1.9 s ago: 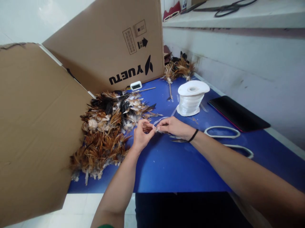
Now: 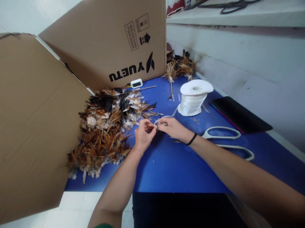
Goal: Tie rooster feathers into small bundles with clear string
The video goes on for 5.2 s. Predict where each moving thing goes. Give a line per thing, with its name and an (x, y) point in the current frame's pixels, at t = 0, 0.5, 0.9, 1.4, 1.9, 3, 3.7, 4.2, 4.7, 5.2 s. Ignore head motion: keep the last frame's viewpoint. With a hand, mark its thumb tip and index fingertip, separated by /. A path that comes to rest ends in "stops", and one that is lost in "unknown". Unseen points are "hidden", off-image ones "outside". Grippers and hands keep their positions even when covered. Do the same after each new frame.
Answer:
small bundle of brown and black feathers: (160, 127) (159, 127) (159, 128) (159, 127) (158, 127) (160, 128) (160, 125) (157, 119) (155, 118) (153, 119)
strand of clear string: (166, 117) (166, 116) (166, 117) (166, 116) (166, 116) (167, 116) (166, 114) (166, 112) stops
left hand: (156, 128)/(149, 123) (155, 128)/(150, 123) (155, 128)/(152, 124) (156, 128)/(150, 123) (155, 128)/(150, 122) (157, 128)/(150, 123) (156, 126)/(147, 122) (155, 125)/(144, 120) stops
right hand: (158, 126)/(159, 128) (159, 126)/(159, 128) (158, 127)/(158, 129) (159, 126)/(159, 127) (160, 127)/(159, 129) (160, 128)/(160, 129) (159, 126)/(158, 125) (159, 124)/(156, 123) (156, 125)/(154, 124) (156, 125)/(153, 125)

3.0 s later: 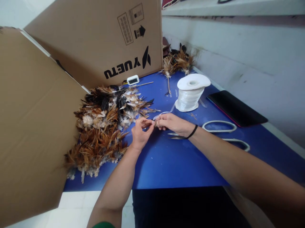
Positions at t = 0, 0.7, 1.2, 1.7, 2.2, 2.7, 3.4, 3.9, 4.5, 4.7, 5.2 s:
small bundle of brown and black feathers: (158, 125) (157, 122) (154, 116) (152, 115) (150, 116) (146, 117) (146, 119) (145, 119) (146, 119) (146, 118) (147, 114)
strand of clear string: (164, 113) (163, 111) (163, 108) (162, 107) (162, 107) (162, 108) (162, 109) (162, 106) (163, 109) stops
left hand: (155, 125)/(147, 120) (153, 123)/(144, 119) (152, 122)/(141, 118) (153, 122)/(142, 118) (152, 122)/(140, 117) (152, 122)/(140, 117) (153, 123)/(142, 117) (151, 122)/(143, 116) (153, 123)/(147, 119) (152, 123)/(148, 119) (152, 123)/(151, 120)
right hand: (157, 125)/(157, 126) (157, 123)/(156, 122) (156, 121)/(153, 120) (153, 122)/(151, 121) (153, 122)/(151, 122) (152, 123)/(150, 122) (151, 123)/(151, 123) (152, 119)/(151, 122) (153, 122)/(151, 124) (153, 119)/(152, 121) (151, 122)/(154, 121)

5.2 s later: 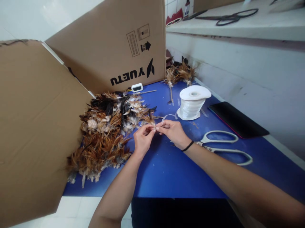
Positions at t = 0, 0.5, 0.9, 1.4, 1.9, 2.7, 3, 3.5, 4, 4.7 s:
small bundle of brown and black feathers: (150, 120) (150, 121) (151, 124) (156, 130) (157, 133) (155, 130) (158, 131) (158, 132) (157, 132) (156, 129)
left hand: (155, 130)/(154, 127) (156, 131)/(158, 131) (154, 129)/(154, 129) (157, 129)/(153, 129) (160, 132)/(154, 131) (162, 133)/(160, 135) (160, 132)/(157, 133) (160, 132)/(155, 132) (159, 131)/(156, 133) (157, 133)/(153, 132)
right hand: (154, 128)/(157, 127) (156, 130)/(157, 127) (155, 130)/(156, 128) (157, 127)/(159, 127) (160, 128)/(160, 129) (160, 130)/(158, 134) (161, 127)/(157, 128) (160, 130)/(157, 134) (159, 131)/(161, 134) (156, 133)/(160, 135)

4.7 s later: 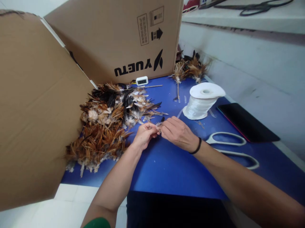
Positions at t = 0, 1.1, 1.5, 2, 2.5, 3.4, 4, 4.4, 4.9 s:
small bundle of brown and black feathers: (160, 125) (161, 128) (162, 129) (166, 133) (166, 135) (163, 131) (159, 135) (162, 132) (165, 124)
strand of clear string: (178, 115) (173, 116) (176, 117) (174, 116) (174, 116) (172, 118) (175, 117) (173, 117) (172, 114)
left hand: (161, 129)/(157, 128) (160, 127)/(152, 124) (160, 126)/(151, 123) (160, 126)/(151, 122) (160, 126)/(152, 122) (157, 124)/(147, 122) (154, 125)/(146, 122) (154, 124)/(146, 121) (150, 120)/(150, 119)
right hand: (161, 129)/(164, 132) (163, 126)/(160, 129) (161, 126)/(158, 128) (160, 126)/(160, 127) (160, 126)/(161, 128) (162, 129)/(160, 131) (159, 132)/(158, 133) (160, 131)/(158, 131) (167, 125)/(161, 124)

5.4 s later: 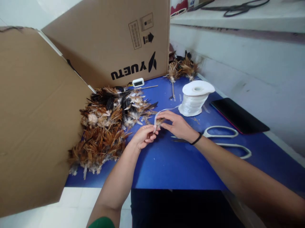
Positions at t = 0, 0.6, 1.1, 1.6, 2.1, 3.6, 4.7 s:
small bundle of brown and black feathers: (159, 123) (137, 114) (135, 117) (134, 118) (133, 117) (141, 130) (134, 120)
large silver scissors: (210, 139) (210, 139) (211, 142) (206, 150) (178, 143) (167, 135) (170, 136)
strand of clear string: (164, 110) (162, 117) (162, 115) (163, 111) (163, 110) (174, 113) (174, 113)
left hand: (158, 126)/(158, 129) (144, 118)/(142, 120) (143, 117)/(141, 119) (142, 117)/(142, 120) (141, 117)/(142, 121) (147, 123)/(144, 123) (146, 119)/(139, 117)
right hand: (163, 123)/(157, 120) (177, 130)/(170, 124) (223, 149)/(207, 138) (200, 161)/(196, 142) (173, 147)/(169, 145) (162, 139)/(162, 139) (166, 141)/(167, 136)

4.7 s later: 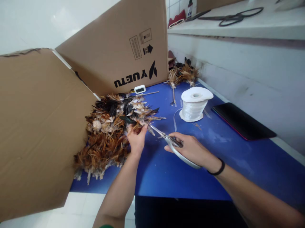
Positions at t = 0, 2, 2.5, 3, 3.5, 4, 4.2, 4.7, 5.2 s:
small bundle of brown and black feathers: (135, 125) (125, 153) (128, 154) stops
large silver scissors: (171, 142) hidden hidden (203, 147) stops
left hand: (146, 125)/(140, 123) (125, 162)/(125, 165) (126, 166)/(121, 166) unknown

